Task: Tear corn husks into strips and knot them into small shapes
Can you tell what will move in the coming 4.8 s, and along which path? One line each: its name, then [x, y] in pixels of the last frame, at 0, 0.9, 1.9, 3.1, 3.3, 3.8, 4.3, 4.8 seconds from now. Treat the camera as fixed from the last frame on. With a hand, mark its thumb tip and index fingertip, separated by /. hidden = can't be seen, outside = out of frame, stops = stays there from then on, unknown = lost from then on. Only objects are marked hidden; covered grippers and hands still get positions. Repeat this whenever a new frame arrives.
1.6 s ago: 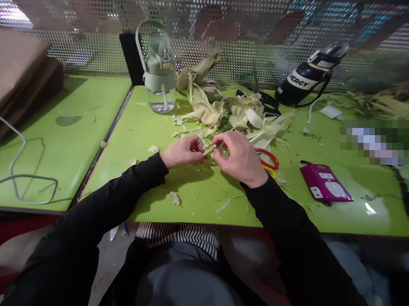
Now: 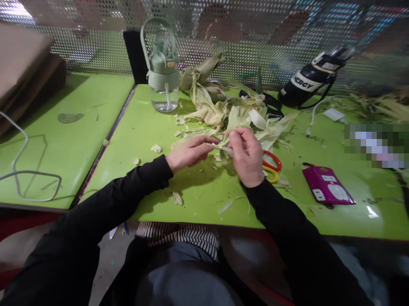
knotted pale corn husk strips: [220, 145] [217, 140] [216, 145] [213, 148] [213, 147] [210, 141] stops
left hand: [213, 145]/[218, 145] [220, 146]/[211, 143] [217, 153]/[213, 148] [209, 153]/[221, 139] [212, 152]/[216, 144] [207, 136]/[213, 135] [208, 129]/[214, 145] [215, 130]/[223, 141]
right hand: [229, 132]/[227, 139] [225, 138]/[225, 135] [219, 142]/[222, 146] [216, 151]/[212, 153] [222, 142]/[221, 144] [215, 140]/[213, 143] [225, 132]/[226, 139] [228, 131]/[228, 140]

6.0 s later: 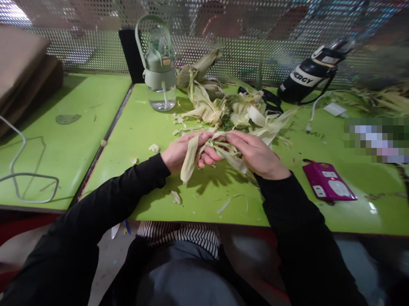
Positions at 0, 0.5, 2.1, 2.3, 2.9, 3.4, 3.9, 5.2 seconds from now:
knotted pale corn husk strips: [210, 142] [209, 141] [216, 149] [214, 150] [205, 143] [208, 142] [218, 144] [209, 148]
right hand: [222, 133]/[213, 137] [213, 143]/[214, 145] [219, 134]/[222, 142] [224, 132]/[226, 139] [201, 153]/[207, 162] [210, 150]/[217, 164] [231, 131]/[232, 155] [211, 152]/[207, 143]

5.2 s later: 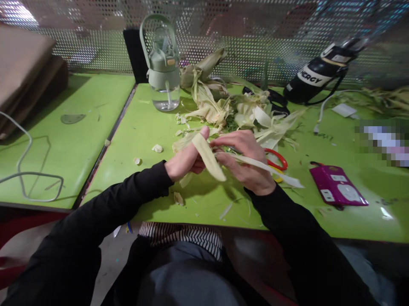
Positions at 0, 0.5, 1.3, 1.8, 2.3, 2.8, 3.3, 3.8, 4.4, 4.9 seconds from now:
knotted pale corn husk strips: [213, 150] [215, 147] [216, 143] [217, 145] [219, 146] [217, 147] [214, 143] [216, 149] [213, 156] [218, 163]
right hand: [215, 154]/[211, 145] [218, 144]/[217, 145] [221, 143]/[220, 144] [222, 144]/[224, 143] [220, 148]/[226, 147] [215, 159]/[225, 162] [220, 149]/[230, 160] [224, 146]/[230, 162] [236, 136]/[240, 127] [214, 150]/[217, 156]

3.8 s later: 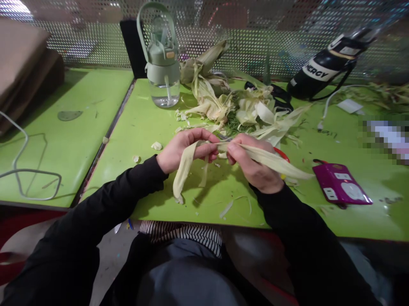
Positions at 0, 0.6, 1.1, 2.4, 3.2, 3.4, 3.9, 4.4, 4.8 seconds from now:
knotted pale corn husk strips: [217, 146] [213, 154] [219, 161] [213, 147] [210, 150] [211, 147] [209, 145] [213, 139] [222, 146]
left hand: [222, 147]/[215, 145] [218, 160]/[214, 155] [223, 174]/[219, 169] [215, 137]/[216, 145] [220, 137]/[216, 153] [214, 134]/[221, 144] [207, 124]/[207, 140] [222, 139]/[210, 141] [227, 148]/[218, 154]
right hand: [225, 143]/[232, 160] [238, 133]/[242, 123] [214, 148]/[218, 153] [221, 148]/[225, 150] [219, 149]/[211, 147] [222, 146]/[224, 150] [215, 151]/[218, 145] [221, 149]/[229, 144] [222, 138]/[218, 142]

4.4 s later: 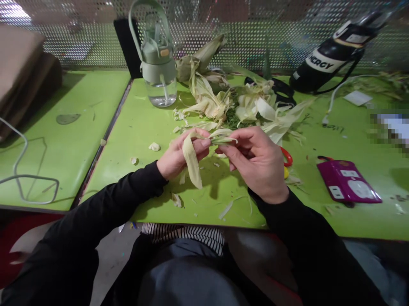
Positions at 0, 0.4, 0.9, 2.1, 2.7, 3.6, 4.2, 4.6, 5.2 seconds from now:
knotted pale corn husk strips: [210, 139] [219, 145] [214, 149] [204, 148] [210, 145] [215, 144] stops
left hand: [218, 139]/[206, 141] [223, 147]/[216, 154] [215, 143]/[214, 158] [203, 128]/[204, 150] [201, 117]/[215, 137] [220, 148]/[213, 149] [213, 137]/[205, 155] [213, 135]/[210, 150] [206, 131]/[209, 144]
right hand: [217, 149]/[226, 144] [218, 138]/[216, 141] [215, 138]/[215, 145] [206, 150]/[214, 152] [214, 147]/[215, 150] [217, 146]/[214, 142] [216, 143]/[220, 142] [222, 139]/[223, 139] [220, 139]/[220, 140]

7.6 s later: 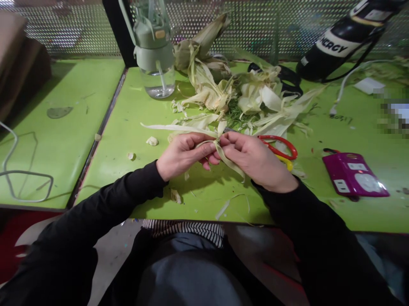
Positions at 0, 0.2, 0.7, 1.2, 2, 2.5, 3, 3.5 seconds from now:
left hand: [223, 144]/[219, 151] [215, 141]/[221, 139] [208, 126]/[219, 139] [214, 131]/[211, 139] [215, 139]/[220, 149] [220, 140]/[224, 150] [218, 142]/[224, 148] [224, 155]/[219, 146]
right hand: [213, 146]/[217, 152] [218, 136]/[211, 133] [214, 142]/[215, 141] [214, 142]/[218, 138] [222, 128]/[219, 134] [220, 132]/[217, 136] [222, 130]/[222, 133] [222, 128]/[227, 134]

